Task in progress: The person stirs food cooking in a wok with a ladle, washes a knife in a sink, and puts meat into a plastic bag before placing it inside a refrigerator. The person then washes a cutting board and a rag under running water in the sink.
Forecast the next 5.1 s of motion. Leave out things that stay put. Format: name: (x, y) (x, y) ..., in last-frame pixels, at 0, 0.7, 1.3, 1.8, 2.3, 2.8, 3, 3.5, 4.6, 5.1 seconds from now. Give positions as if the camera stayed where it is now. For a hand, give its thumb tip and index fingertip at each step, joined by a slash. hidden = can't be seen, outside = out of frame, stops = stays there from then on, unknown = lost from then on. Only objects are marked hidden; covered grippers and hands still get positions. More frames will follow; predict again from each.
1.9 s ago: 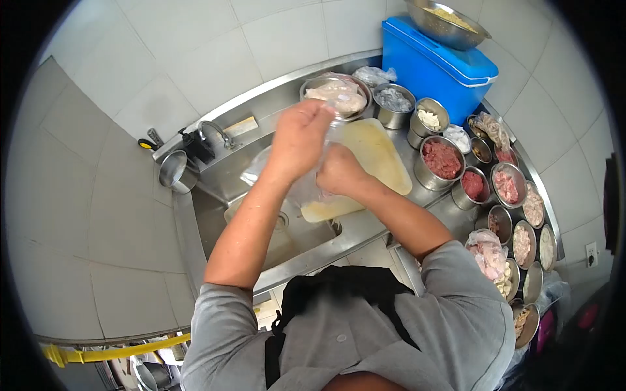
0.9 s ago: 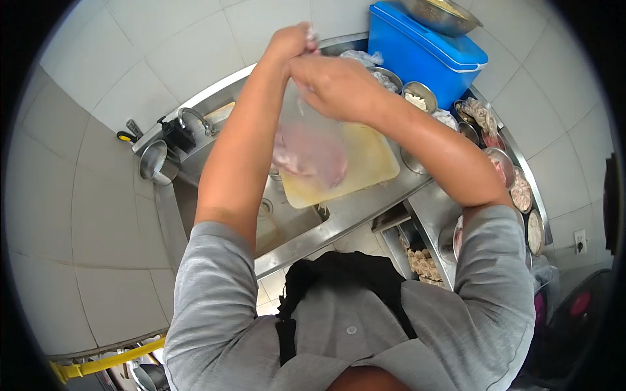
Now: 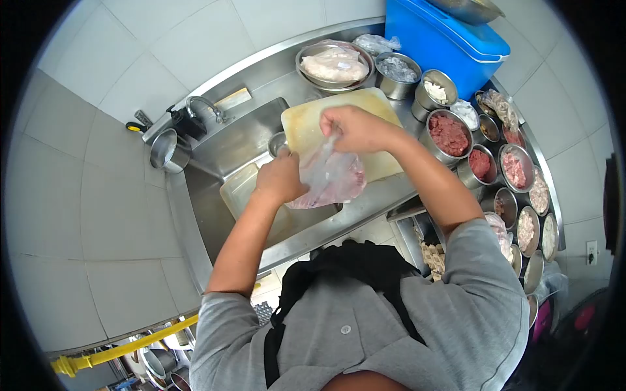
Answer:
slab of raw pork: (333, 183) (325, 186) (329, 182) (335, 174) (328, 160) (333, 169) (333, 165) (325, 164) (329, 174) (382, 281)
clear plastic bag: (329, 174) (326, 178) (330, 179) (335, 174) (331, 169) (333, 169) (334, 165) (328, 164) (328, 177) (380, 285)
left hand: (306, 181)/(303, 165) (328, 172)/(319, 174) (330, 171)/(337, 169) (323, 185)/(320, 156) (334, 192)/(331, 171) (311, 175)/(301, 179) (331, 173)/(325, 183) (339, 173)/(337, 182) (318, 148)/(308, 142) (366, 274)/(382, 265)
right hand: (338, 142)/(334, 133) (343, 175)/(338, 167) (348, 178)/(340, 166) (369, 180)/(372, 177) (342, 165)/(340, 161) (364, 141)/(367, 148) (358, 145)/(360, 152) (351, 175)/(346, 168) (346, 186)/(342, 195) (368, 310)/(387, 294)

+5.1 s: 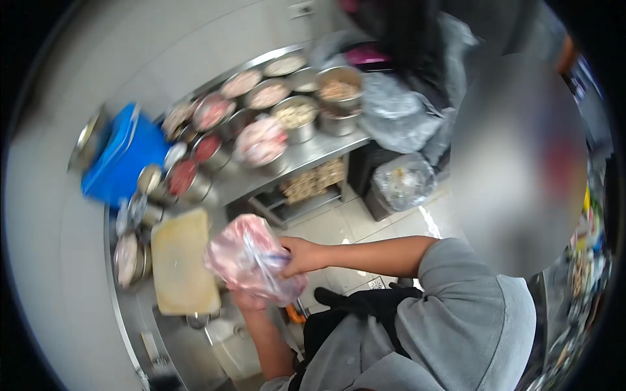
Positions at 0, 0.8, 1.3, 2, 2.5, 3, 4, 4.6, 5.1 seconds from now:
slab of raw pork: (252, 258) (531, 184) (549, 179) (543, 142) (532, 119) (555, 71) hidden hidden hidden
clear plastic bag: (256, 260) (532, 186) (550, 181) (544, 142) (532, 118) (555, 71) hidden hidden hidden
stainless steel refrigerator door: hidden (482, 35) (482, 35) (478, 12) (543, 68) (564, 117) (514, 126) (533, 137) (553, 122)
left hand: (238, 274)/(242, 257) (484, 190)/(477, 181) (530, 132)/(529, 128) (512, 113)/(508, 109) (529, 184)/(523, 186) (533, 197)/(528, 201) (515, 224)/(509, 233) (523, 219)/(518, 225) (535, 179)/(530, 180)
right hand: (280, 272)/(273, 251) (535, 192)/(529, 184) (550, 182)/(550, 182) (546, 144)/(544, 142) (535, 121)/(531, 115) (559, 69)/(552, 61) unknown

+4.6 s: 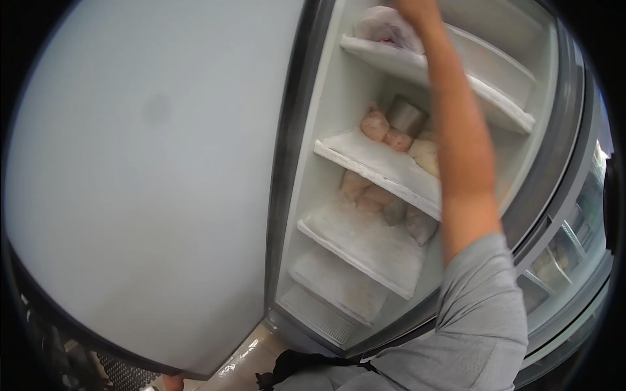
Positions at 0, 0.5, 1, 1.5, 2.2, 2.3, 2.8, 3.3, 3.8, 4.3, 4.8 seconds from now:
stainless steel refrigerator door: (152, 186) (182, 239) (397, 220) (346, 237) hidden hidden hidden hidden hidden hidden hidden
yellowed white cutting board: (152, 159) (152, 159) (152, 159) (152, 159) (152, 159) (152, 159) (152, 159) (157, 168) (146, 159) (122, 188) (108, 189)
left hand: (187, 372)/(175, 358) outside outside (180, 353)/(175, 345) (125, 283)/(123, 287) (124, 276)/(124, 281) (110, 170)/(111, 171) (130, 161)/(131, 164) (133, 164)/(133, 170) (114, 199)/(112, 206) (113, 178)/(110, 180)
right hand: outside (425, 379)/(437, 333) (461, 341)/(505, 316) (302, 348)/(297, 340) (182, 235)/(184, 234) (174, 224)/(176, 222) (154, 161)/(159, 159) (168, 150)/(176, 151) (163, 143)/(165, 150) (120, 166)/(122, 166) (107, 173)/(109, 177)

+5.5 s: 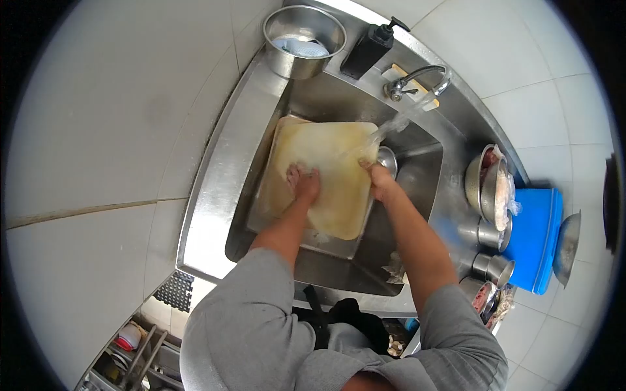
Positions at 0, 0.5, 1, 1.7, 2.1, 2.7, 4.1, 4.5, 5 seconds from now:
yellowed white cutting board: (328, 176) (324, 182) (333, 185) (321, 167) (317, 188) (391, 209) (536, 361) (538, 338) (548, 288)
off-white rag: (394, 268) (394, 268) (394, 268) (394, 268) (394, 268) (394, 268) (444, 281) (452, 239) (461, 227)
left hand: (321, 168)/(305, 159) (290, 183)/(273, 182) (304, 178)/(288, 175) (360, 183)/(357, 163) (287, 183)/(275, 188) (377, 160)/(370, 152) (438, 271)/(446, 261) (453, 257)/(464, 241) (457, 250)/(469, 228)
right hand: (359, 158)/(353, 159) (362, 169)/(362, 168) (370, 172)/(371, 171) (372, 141)/(354, 139) (350, 182)/(351, 179) (428, 225)/(426, 216) unknown

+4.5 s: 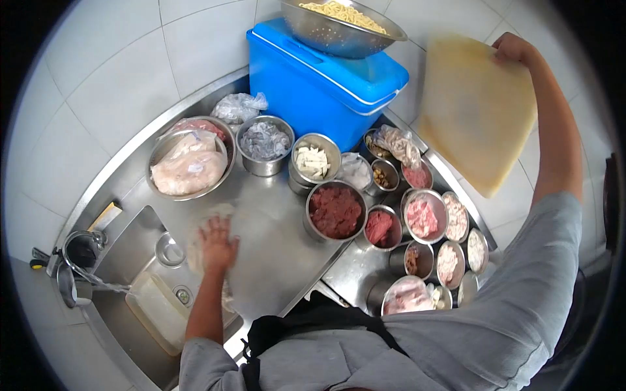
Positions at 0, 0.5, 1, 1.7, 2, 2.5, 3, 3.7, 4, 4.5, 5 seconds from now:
yellowed white cutting board: (477, 112) (412, 64) (409, 77) (405, 101) (405, 101) (405, 101) (405, 101) (405, 101) (405, 101) (405, 101) hidden
off-white rag: (210, 244) (199, 232) (206, 252) (134, 275) (127, 283) (126, 282) (129, 288) (184, 264) (182, 272) (161, 288) (134, 290)
left hand: (240, 242)/(229, 221) (237, 232)/(216, 210) (201, 221)/(195, 206) (119, 282)/(121, 275) (119, 293)/(123, 284) (117, 289)/(121, 278) (116, 287)/(121, 275) (167, 259)/(182, 247) (159, 270)/(177, 256) (148, 281)/(145, 286) (123, 287)/(117, 285)
right hand: (498, 60)/(492, 52) (398, 41)/(397, 38) (382, 78)/(381, 66) (139, 276)/(142, 254) (115, 297)/(116, 287) (110, 291)/(113, 277) (115, 298)/(118, 280) (174, 276)/(175, 245) (161, 273)/(159, 259) (175, 282)/(180, 278) (103, 273)/(99, 269)

